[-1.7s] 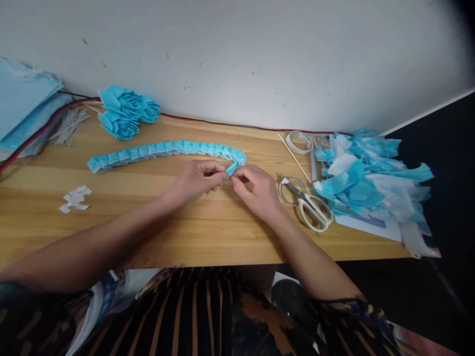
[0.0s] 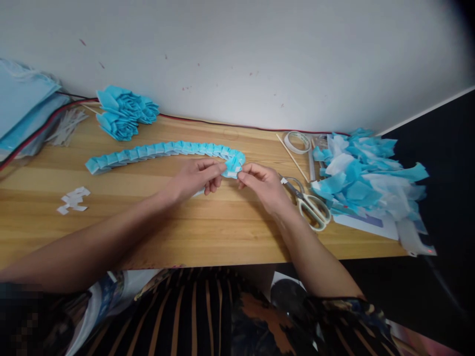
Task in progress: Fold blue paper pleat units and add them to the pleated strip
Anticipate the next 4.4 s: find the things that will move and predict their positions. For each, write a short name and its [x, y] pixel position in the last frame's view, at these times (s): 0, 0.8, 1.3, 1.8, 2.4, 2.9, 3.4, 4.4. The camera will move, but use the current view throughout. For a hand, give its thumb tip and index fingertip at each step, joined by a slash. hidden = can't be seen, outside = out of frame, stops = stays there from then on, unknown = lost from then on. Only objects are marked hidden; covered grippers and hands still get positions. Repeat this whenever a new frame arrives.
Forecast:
left hand: [228, 168]/[220, 182] [225, 168]/[221, 176] [227, 177]/[225, 180] stops
right hand: [236, 174]/[240, 182] [238, 171]/[241, 179] [232, 175]/[236, 180] [232, 177]/[234, 183] [232, 177]/[232, 182] stops

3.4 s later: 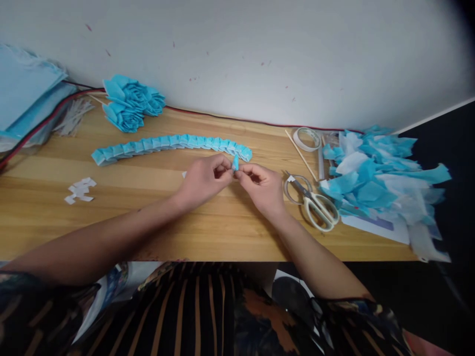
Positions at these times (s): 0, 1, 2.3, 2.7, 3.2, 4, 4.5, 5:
right hand: [237, 173]/[233, 177] [239, 171]/[236, 175] [242, 168]/[243, 173] [236, 173]/[244, 179] [240, 172]/[242, 179] [240, 172]/[238, 178] stops

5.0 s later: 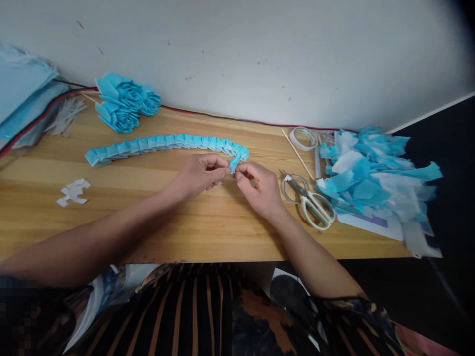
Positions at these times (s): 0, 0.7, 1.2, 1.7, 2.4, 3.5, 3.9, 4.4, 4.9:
right hand: [238, 174]/[235, 181] [238, 173]/[233, 181] [235, 173]/[235, 153] [232, 176]/[229, 157] [239, 172]/[236, 150] [236, 172]/[235, 179] [237, 172]/[234, 179] [245, 165]/[238, 171] [237, 171]/[238, 149]

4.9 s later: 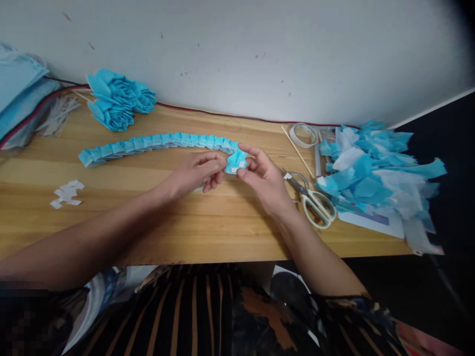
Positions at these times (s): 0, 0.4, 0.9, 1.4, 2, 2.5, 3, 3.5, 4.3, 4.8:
folded blue paper pleat unit: [236, 162] [231, 165] [235, 161] [230, 156] [230, 161] [230, 161] [230, 162] [230, 162] [225, 149] [227, 150]
small white tape backing piece: hidden hidden hidden hidden hidden hidden hidden hidden [240, 174] [228, 179]
left hand: [227, 166]/[222, 177] [226, 175]/[220, 178] [222, 169]/[222, 177] [219, 165]/[217, 169] [223, 171]/[221, 175] [224, 171]/[222, 176] [224, 171]/[222, 177] [224, 172]/[222, 177] [216, 159]/[214, 164] [218, 159]/[214, 165]
right hand: [235, 170]/[236, 147] [232, 174]/[231, 150] [239, 169]/[238, 147] [250, 157]/[246, 161] [234, 171]/[232, 178] [235, 170]/[231, 177] [235, 170]/[233, 178] [237, 169]/[233, 177] [244, 166]/[251, 182] [232, 179]/[228, 186]

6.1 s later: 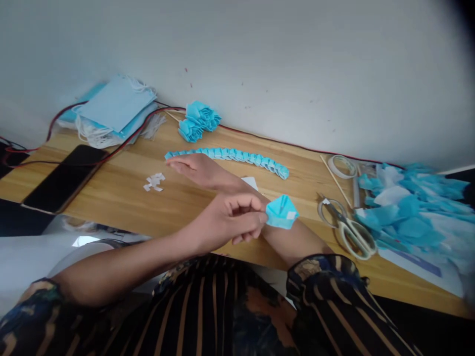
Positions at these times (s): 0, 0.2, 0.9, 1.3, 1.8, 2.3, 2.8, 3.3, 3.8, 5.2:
folded blue paper pleat unit: [281, 212] [257, 196] [284, 177] [283, 182] [279, 183] [275, 183] [284, 174] [281, 173] stops
left hand: [278, 219]/[258, 226] [252, 206]/[241, 213] [209, 168]/[209, 166] [185, 172]/[182, 176] [263, 178]/[262, 174] [280, 180]/[270, 182] [279, 177]/[275, 183] [274, 177]/[273, 181] [275, 177]/[271, 181] [267, 178]/[269, 184]

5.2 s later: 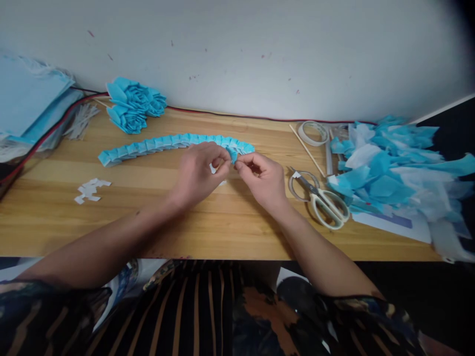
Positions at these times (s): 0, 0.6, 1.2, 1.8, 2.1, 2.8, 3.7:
folded blue paper pleat unit: [232, 155] [239, 149] [220, 161] [172, 173] [93, 151] [106, 149] [125, 146]
left hand: [222, 162]/[225, 169] [195, 144]/[195, 150] [73, 190]/[75, 193] [160, 165]/[168, 165] [89, 147]/[89, 153] [101, 142]/[98, 150] [123, 138]/[118, 149]
right hand: [237, 164]/[235, 169] [246, 154]/[246, 160] [227, 165]/[231, 171] [180, 174]/[187, 181] [150, 152]/[141, 149] [146, 155]/[128, 140] [137, 146]/[139, 149]

